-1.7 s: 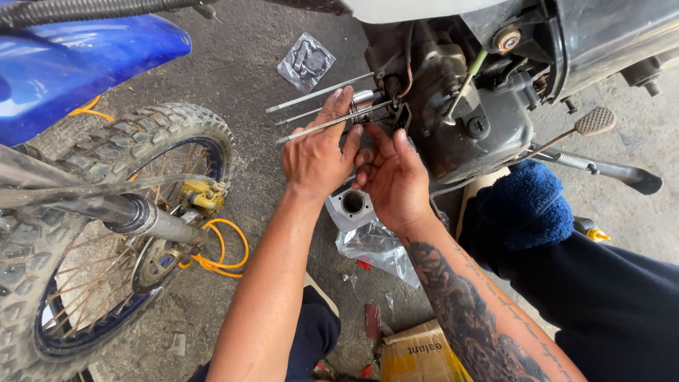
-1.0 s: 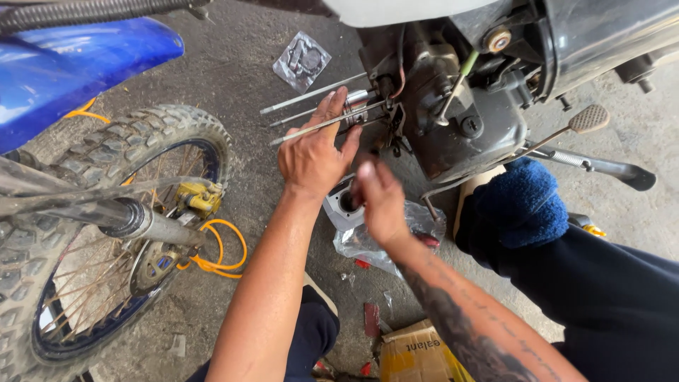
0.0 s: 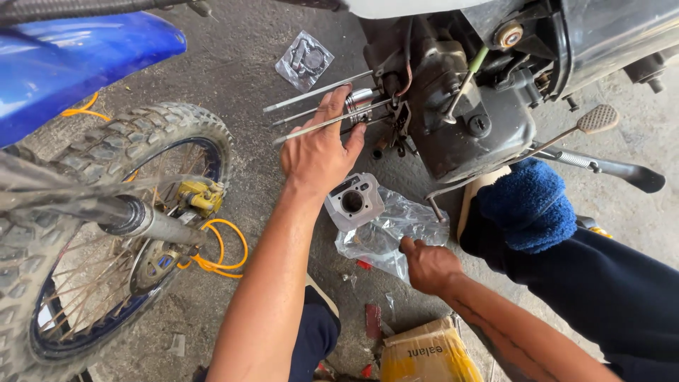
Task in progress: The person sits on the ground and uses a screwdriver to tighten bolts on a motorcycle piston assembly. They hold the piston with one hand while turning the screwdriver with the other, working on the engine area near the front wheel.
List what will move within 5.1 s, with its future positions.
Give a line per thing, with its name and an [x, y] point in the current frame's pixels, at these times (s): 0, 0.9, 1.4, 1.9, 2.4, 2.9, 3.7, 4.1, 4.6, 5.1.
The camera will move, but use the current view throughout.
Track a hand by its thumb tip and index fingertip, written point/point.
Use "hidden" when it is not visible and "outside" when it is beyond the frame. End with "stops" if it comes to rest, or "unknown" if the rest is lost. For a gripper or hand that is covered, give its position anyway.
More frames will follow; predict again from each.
red-handled screwdriver: [404, 247] [407, 177] [408, 170] [407, 167] [406, 166] [405, 166] [388, 157] [382, 158] [392, 158] [409, 164]
left hand: [359, 129]/[345, 85] [361, 125]/[331, 80] [363, 123]/[333, 83] [362, 121]/[332, 81] [362, 123]/[330, 82] [364, 126]/[338, 84] [361, 123]/[335, 84] stops
right hand: [421, 262]/[412, 251] [427, 210]/[418, 164] [425, 194]/[413, 161] [425, 189]/[416, 157] [424, 188]/[410, 159] [425, 185]/[409, 159] [405, 188]/[394, 141] [398, 186]/[395, 166] [407, 187]/[401, 146] [432, 188]/[411, 148]

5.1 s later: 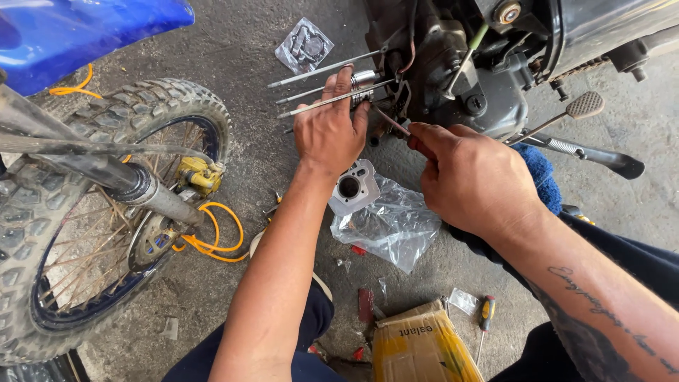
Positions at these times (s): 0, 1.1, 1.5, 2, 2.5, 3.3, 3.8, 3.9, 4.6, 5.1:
red-handled screwdriver: [415, 140] [404, 151] [398, 150] [394, 153] [402, 158] [405, 151] [404, 149] [404, 149] [403, 148] [401, 137]
left hand: [360, 104]/[340, 65] [361, 104]/[338, 65] [360, 104]/[337, 66] [361, 104]/[338, 68] [361, 101]/[340, 68] [358, 107]/[343, 65] [373, 111]/[341, 71] [370, 111]/[340, 71] [374, 106]/[336, 70] [370, 99]/[335, 66]
right hand: [436, 165]/[417, 126] [415, 174]/[414, 150] [411, 173]/[405, 139] [409, 180]/[397, 140] [407, 182]/[394, 148] [410, 173]/[395, 144] [411, 169]/[395, 145] [410, 168]/[395, 144] [407, 168]/[391, 145] [407, 150]/[388, 137]

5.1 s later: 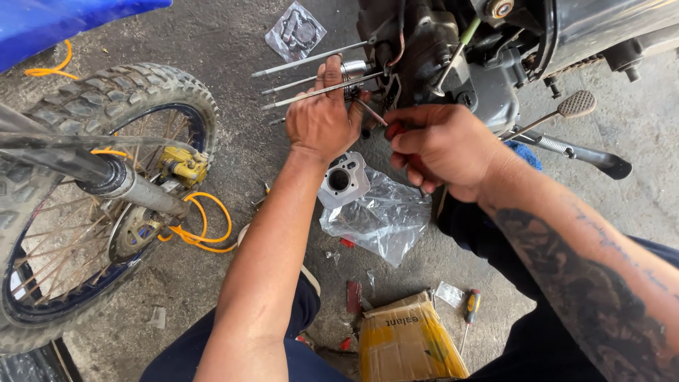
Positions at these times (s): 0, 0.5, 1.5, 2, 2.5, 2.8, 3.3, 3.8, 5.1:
left hand: [364, 91]/[328, 55] [360, 90]/[336, 52] [350, 97]/[330, 53] [348, 98]/[328, 55] [347, 97]/[328, 54] [345, 105]/[328, 54] [354, 102]/[328, 57] [351, 103]/[328, 57] [350, 95]/[330, 53]
right hand: [399, 145]/[381, 130] [400, 134]/[381, 125] [418, 151]/[398, 128] [421, 150]/[401, 137] [418, 148]/[397, 131] [417, 143]/[397, 130] [415, 145]/[396, 135] [415, 150]/[394, 130] [410, 139]/[389, 124]

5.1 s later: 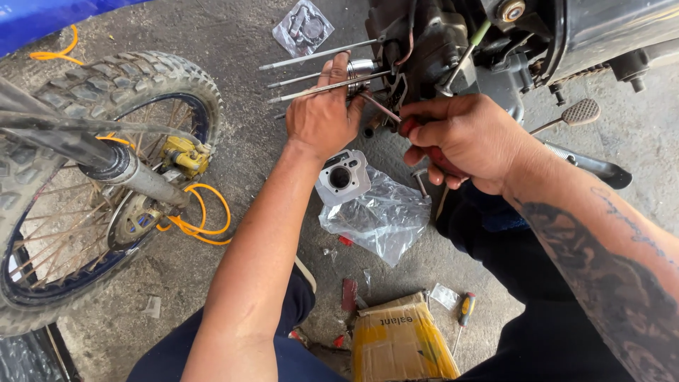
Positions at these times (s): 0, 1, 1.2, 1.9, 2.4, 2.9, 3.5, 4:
red-handled screwdriver: [408, 126] [396, 145] [393, 147] [391, 143] [393, 148] [391, 147] [391, 149] [405, 179]
left hand: [358, 94]/[340, 50] [367, 92]/[337, 52] [366, 94]/[338, 52] [366, 88]/[338, 50] [367, 96]/[337, 51] [368, 94]/[339, 52] [368, 92]/[340, 52] [360, 115]/[328, 58]
right hand: [419, 139]/[398, 124] [406, 164]/[397, 133] [406, 170]/[396, 136] [404, 164]/[396, 134] [407, 167]/[397, 137] [403, 169]/[393, 139] [394, 171]/[384, 138] [411, 193]/[405, 184]

